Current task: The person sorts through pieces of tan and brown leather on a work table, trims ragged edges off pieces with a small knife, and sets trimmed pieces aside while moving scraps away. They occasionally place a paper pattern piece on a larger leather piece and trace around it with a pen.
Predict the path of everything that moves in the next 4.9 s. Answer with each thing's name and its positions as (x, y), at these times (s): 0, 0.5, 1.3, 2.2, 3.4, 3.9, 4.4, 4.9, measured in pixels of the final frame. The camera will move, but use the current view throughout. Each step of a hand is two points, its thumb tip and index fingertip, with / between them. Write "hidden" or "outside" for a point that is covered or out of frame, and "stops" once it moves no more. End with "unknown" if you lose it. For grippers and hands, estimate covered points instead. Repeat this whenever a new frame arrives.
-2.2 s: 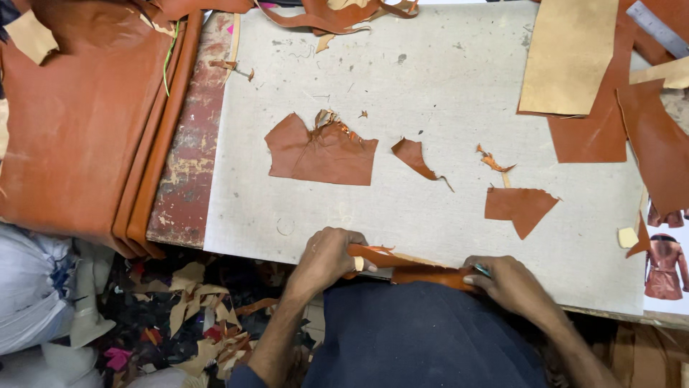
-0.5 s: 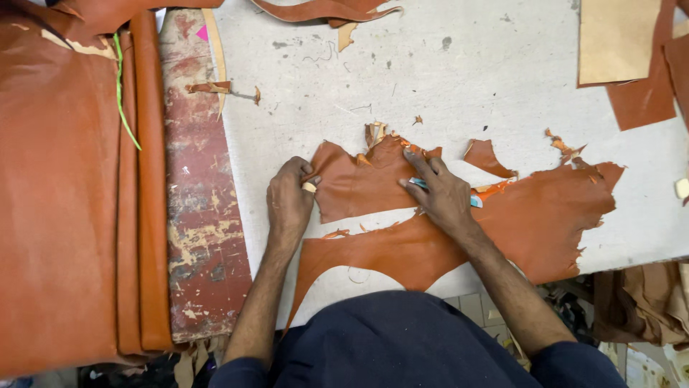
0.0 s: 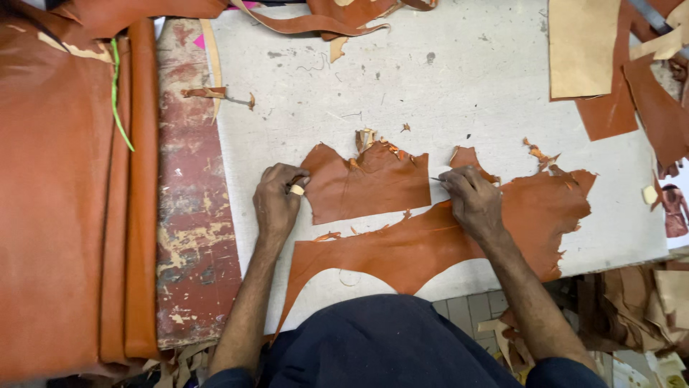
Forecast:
teal craft knife: (458, 184) (360, 170) (406, 174) (436, 178) (378, 204) (381, 201) (383, 198) hidden
small brown leather panel: (366, 184) (363, 185) (357, 190) (357, 181) (370, 180) (376, 182) (367, 185) (479, 116)
ragged brown leather offcut: hidden hidden hidden hidden (361, 149) (358, 149) (328, 134) (169, 188)
left hand: (305, 178)/(305, 174) (302, 175)/(307, 165) (288, 191)/(309, 169) (304, 165)/(297, 145) (303, 159)/(299, 154) (302, 160)/(299, 157) (265, 146)/(261, 143) (128, 220)/(140, 212)
right hand: (446, 183)/(441, 179) (331, 183)/(324, 177) (375, 189)/(363, 179) (407, 176)/(404, 173) (377, 213)/(381, 210) (309, 179)/(312, 182) (363, 194)/(358, 183) (512, 121)/(528, 111)

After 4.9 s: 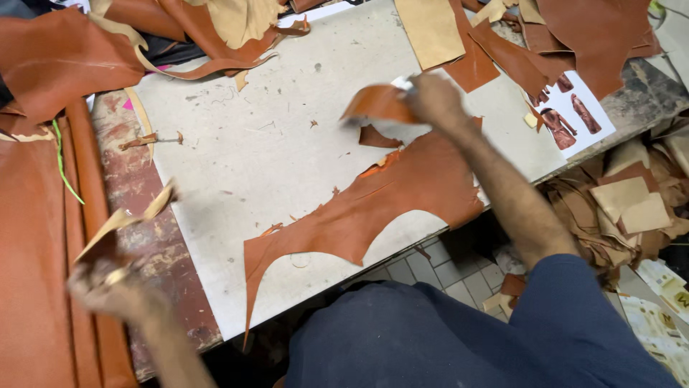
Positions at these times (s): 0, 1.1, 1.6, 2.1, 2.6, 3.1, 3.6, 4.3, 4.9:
teal craft knife: hidden (449, 137) (444, 153) (466, 159) (451, 187) (372, 192) (292, 205) (292, 208) (401, 185)
long scalloped brown leather piece: (382, 199) (367, 192) (351, 193) (351, 195) (347, 197) (349, 195) (357, 197) (356, 190) (352, 196)
small brown leather panel: (379, 105) (481, 53) stops
left hand: (87, 263)/(97, 255) (210, 232)/(191, 229) (338, 209)/(294, 185) (425, 225)/(413, 183) (232, 219)/(196, 202) (227, 211)/(206, 207) (236, 219)/(225, 224) (231, 222)/(222, 228) (229, 220)/(220, 225)
right hand: (400, 98)/(410, 87) (434, 144)/(446, 134) (428, 160)/(441, 155) (461, 162)/(463, 163) (456, 191)/(454, 190) (379, 197)/(381, 195) (271, 213)/(275, 213) (272, 215)/(272, 216) (380, 187)/(383, 189)

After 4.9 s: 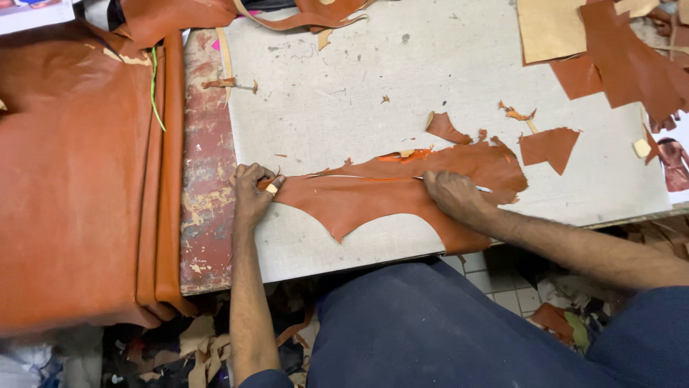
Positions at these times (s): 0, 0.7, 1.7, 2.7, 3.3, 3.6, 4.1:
teal craft knife: (463, 185) hidden (360, 210) hidden hidden hidden (371, 204)
long scalloped brown leather piece: (409, 185) (426, 188) (407, 193) (407, 187) (422, 190) (462, 187) (462, 187)
rectangular brown leather strip: hidden hidden hidden hidden hidden (367, 210) (350, 210)
tan-backed leather offcut with pointed tail: hidden hidden hidden hidden hidden (277, 189) (280, 153)
left hand: (284, 178)/(275, 180) (410, 180)/(405, 176) (331, 230)/(299, 175) (290, 180)/(276, 168) (302, 184)/(290, 182) (301, 174)/(293, 176) (339, 169)/(336, 153)
right hand: (440, 182)/(442, 184) (418, 206)/(421, 210) (335, 218)/(337, 214) (374, 224)/(379, 226) (310, 194)/(315, 200) (326, 255)/(330, 255) (364, 212)/(377, 206)

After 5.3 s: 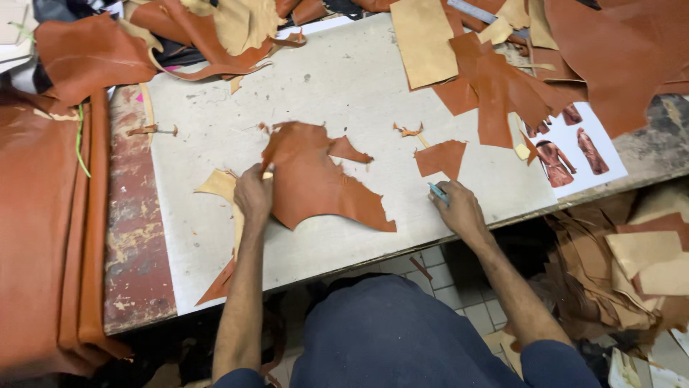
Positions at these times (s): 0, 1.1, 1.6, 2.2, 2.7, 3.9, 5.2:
teal craft knife: (438, 193) hidden (432, 209) (424, 220) hidden (392, 222) (362, 254)
long scalloped brown leather piece: (312, 181) (404, 118) (352, 171) (357, 179) (363, 194) (372, 195) (369, 197)
left hand: (270, 170)/(266, 166) (351, 117)/(361, 92) (307, 175)/(293, 169) (335, 205)/(341, 176) (354, 151)/(364, 122) (356, 150)/(370, 131) (359, 139)/(370, 131)
right hand: (432, 196)/(437, 188) (409, 215)/(413, 209) (421, 214)/(433, 221) (427, 229)/(431, 235) (364, 133)/(374, 129) (393, 231)/(399, 227) (369, 263)/(373, 261)

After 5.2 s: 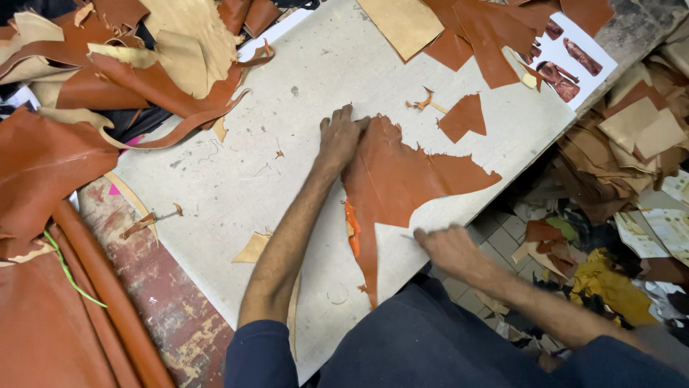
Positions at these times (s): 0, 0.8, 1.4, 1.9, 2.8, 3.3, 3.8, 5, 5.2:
teal craft knife: (415, 238) (431, 163) (522, 61) outside (461, 58) stops
long scalloped brown leather piece: (396, 181) (385, 174) (437, 171) (415, 176) (417, 170) (424, 163) (417, 152) hidden hidden
tan-backed leather offcut with pointed tail: (255, 250) (255, 250) (255, 250) (255, 250) (255, 250) (305, 253) hidden hidden hidden
rectangular brown leather strip: hidden hidden (446, 137) (475, 6) (471, 13) stops
narrow brown offcut with orange edge: hidden (358, 207) (358, 207) (358, 207) (358, 191) (346, 221) hidden hidden hidden
ragged triangular leather piece with thin tail: (151, 81) (151, 81) (151, 81) (151, 81) (151, 81) (151, 81) (151, 81) (113, 92) (167, 153)
left hand: (361, 129)/(366, 117) (357, 130)/(352, 119) (412, 102)/(412, 96) (452, 135)/(427, 118) (355, 249)/(345, 240) (332, 292)/(324, 267) outside (243, 277)/(238, 266) (229, 267)/(172, 269)
right hand: (425, 243)/(427, 240) (440, 174)/(442, 167) (491, 71)/(487, 79) (477, 7)/outside (400, 218)/(390, 210) (397, 204)/(406, 199) (417, 156)/(434, 150) (131, 102)/(102, 71) (170, 216)/(148, 214)

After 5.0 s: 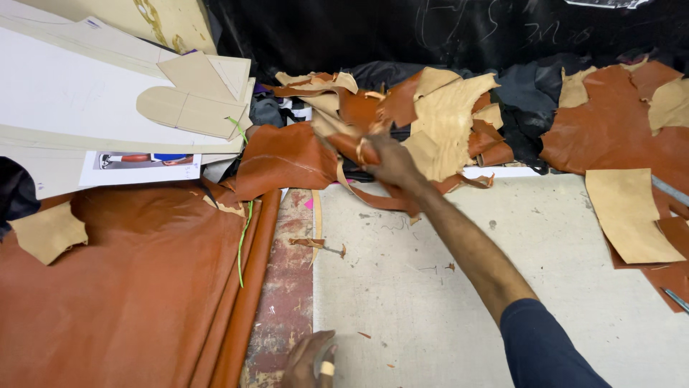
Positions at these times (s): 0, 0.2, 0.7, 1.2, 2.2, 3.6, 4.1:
teal craft knife: (677, 300) (677, 300) (677, 300) (677, 300) (677, 300) (625, 288) (574, 359)
ragged triangular leather piece with thin tail: (355, 149) (372, 214) (377, 327) outside (536, 344) (522, 348) (497, 340)
left hand: (332, 347)/(333, 333) (341, 335)/(301, 300) outside/(321, 348) outside (472, 345)/(447, 340) (482, 352)/(446, 332) (454, 347)/(439, 343)
right hand: (363, 162)/(363, 134) (333, 258)/(321, 245) (427, 369)/(406, 342) outside (588, 366)/(615, 331) (636, 294)/(637, 291) (584, 367)/(586, 362)

